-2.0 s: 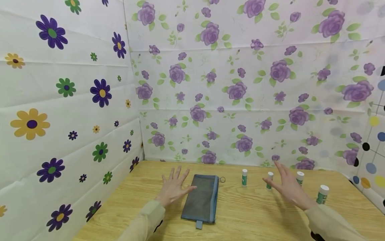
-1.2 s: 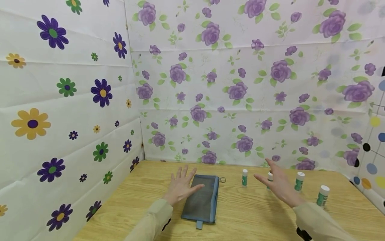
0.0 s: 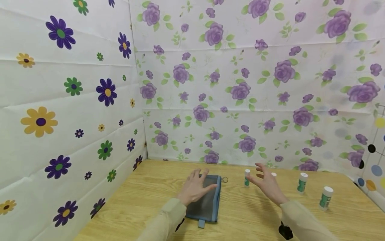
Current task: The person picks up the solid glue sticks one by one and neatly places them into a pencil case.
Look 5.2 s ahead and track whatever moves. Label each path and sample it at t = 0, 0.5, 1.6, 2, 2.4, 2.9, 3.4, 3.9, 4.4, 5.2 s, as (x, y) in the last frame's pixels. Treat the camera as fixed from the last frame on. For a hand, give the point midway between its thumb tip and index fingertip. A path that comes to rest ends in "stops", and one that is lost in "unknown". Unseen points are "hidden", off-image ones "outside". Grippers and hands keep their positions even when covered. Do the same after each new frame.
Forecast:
left hand: (209, 175) (211, 176) (215, 184) (215, 187) (216, 188) (216, 190) (215, 191) (214, 192) (213, 192) (209, 187)

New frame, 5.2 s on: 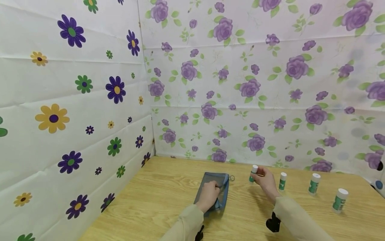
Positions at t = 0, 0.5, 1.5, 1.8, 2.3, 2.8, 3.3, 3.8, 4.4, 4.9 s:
small green and white glue stick: (253, 174) (249, 175) (238, 180) (234, 183) (230, 186) (227, 190) (226, 193) (225, 194) stops
right hand: (249, 170) (246, 170) (234, 174) (231, 177) (227, 180) (224, 184) (223, 186) (222, 187) stops

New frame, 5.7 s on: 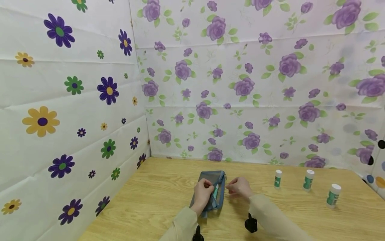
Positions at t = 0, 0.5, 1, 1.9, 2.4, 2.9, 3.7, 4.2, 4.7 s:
right hand: (225, 185) (231, 184) (236, 182) (252, 181) (260, 181) (266, 181) (276, 179) (277, 177) (277, 175)

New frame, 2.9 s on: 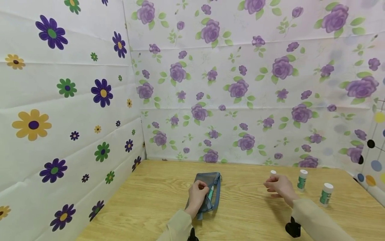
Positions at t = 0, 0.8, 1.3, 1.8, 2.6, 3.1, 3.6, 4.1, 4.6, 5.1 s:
right hand: (261, 182) (270, 179) (272, 177) (272, 176) (271, 173) (269, 173) stops

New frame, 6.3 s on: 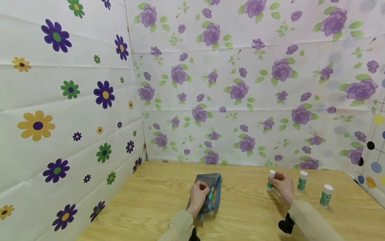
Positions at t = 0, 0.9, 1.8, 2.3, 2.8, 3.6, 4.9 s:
small green and white glue stick: (271, 180) (268, 178) (264, 179) (263, 180) (260, 181) (254, 182) (244, 181)
right hand: (266, 173) (264, 172) (261, 171) (260, 173) (257, 174) (251, 174) (241, 173)

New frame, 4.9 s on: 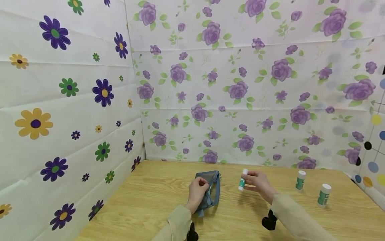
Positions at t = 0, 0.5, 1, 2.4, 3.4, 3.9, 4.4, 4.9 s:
small green and white glue stick: (243, 180) (237, 181) (228, 183) (218, 190) (217, 193) (216, 194) (211, 193) (211, 193)
right hand: (240, 173) (234, 174) (226, 175) (216, 182) (216, 185) (214, 187) (214, 186) (218, 179)

